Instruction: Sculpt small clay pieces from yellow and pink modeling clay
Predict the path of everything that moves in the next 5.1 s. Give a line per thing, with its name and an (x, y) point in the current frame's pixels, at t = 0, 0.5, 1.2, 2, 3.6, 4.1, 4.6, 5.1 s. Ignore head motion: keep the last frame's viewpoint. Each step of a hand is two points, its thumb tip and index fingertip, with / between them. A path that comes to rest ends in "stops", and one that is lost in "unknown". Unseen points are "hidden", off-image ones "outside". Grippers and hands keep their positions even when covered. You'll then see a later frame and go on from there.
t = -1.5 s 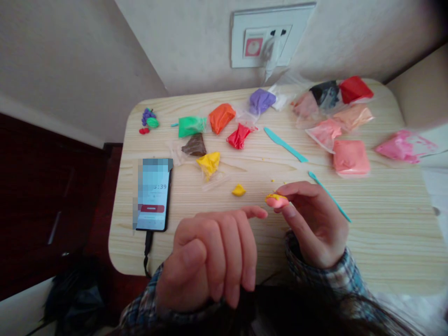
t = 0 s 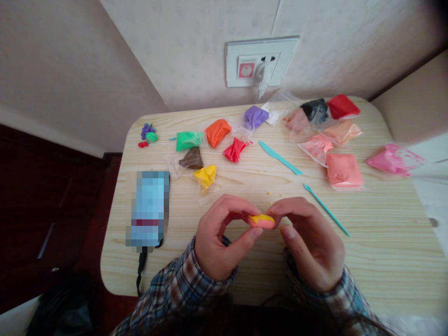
yellow and pink clay piece: (262, 221) (245, 209) (243, 210) (242, 211) (246, 217) (248, 212) (253, 214) (257, 220)
left hand: (260, 231)/(262, 217) (243, 213)/(241, 203) (243, 215)/(239, 205) (240, 218)/(236, 207) (246, 223)/(245, 211) (248, 221)/(247, 210) (249, 221)/(254, 214) (257, 230)/(258, 222)
right hand: (283, 227)/(275, 214) (308, 216)/(283, 226) (288, 223)/(294, 242) (274, 216)/(279, 219) unknown

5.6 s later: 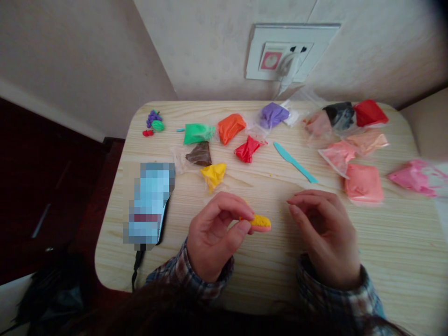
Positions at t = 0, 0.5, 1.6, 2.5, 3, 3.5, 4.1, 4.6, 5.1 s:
yellow and pink clay piece: (258, 223) (256, 214) (269, 228) (271, 234) (271, 235) (268, 229) (259, 222) (266, 198) (274, 212)
left hand: (249, 222)/(257, 221) (252, 221)/(255, 213) (268, 238)/(275, 227) (279, 244)/(281, 235) (278, 241)/(275, 232) (275, 235)/(269, 226) (267, 224)/(260, 215) (270, 198)/(268, 195) (271, 214)/(282, 211)
right hand: (294, 207)/(293, 202) (283, 211)/(283, 211) (278, 231)/(279, 233) (277, 233)/(282, 226) (309, 230)/(303, 225) (298, 215)/(308, 219) (325, 218)/(326, 216) (310, 207)/(303, 208) (287, 218)/(277, 220)

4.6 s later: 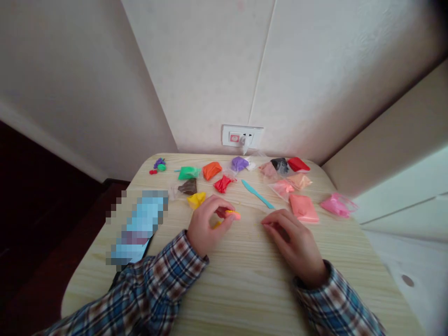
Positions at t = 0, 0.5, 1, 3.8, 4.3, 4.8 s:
yellow and pink clay piece: (232, 215) (237, 224) (236, 225) hidden (247, 259) (247, 258)
left hand: (235, 214)/(234, 213) (235, 226)/(242, 222) (234, 227)/(241, 223) unknown
right hand: (267, 225)/(264, 226) (249, 232)/(243, 235) (255, 228)/(250, 231) (292, 221)/(282, 216) unknown

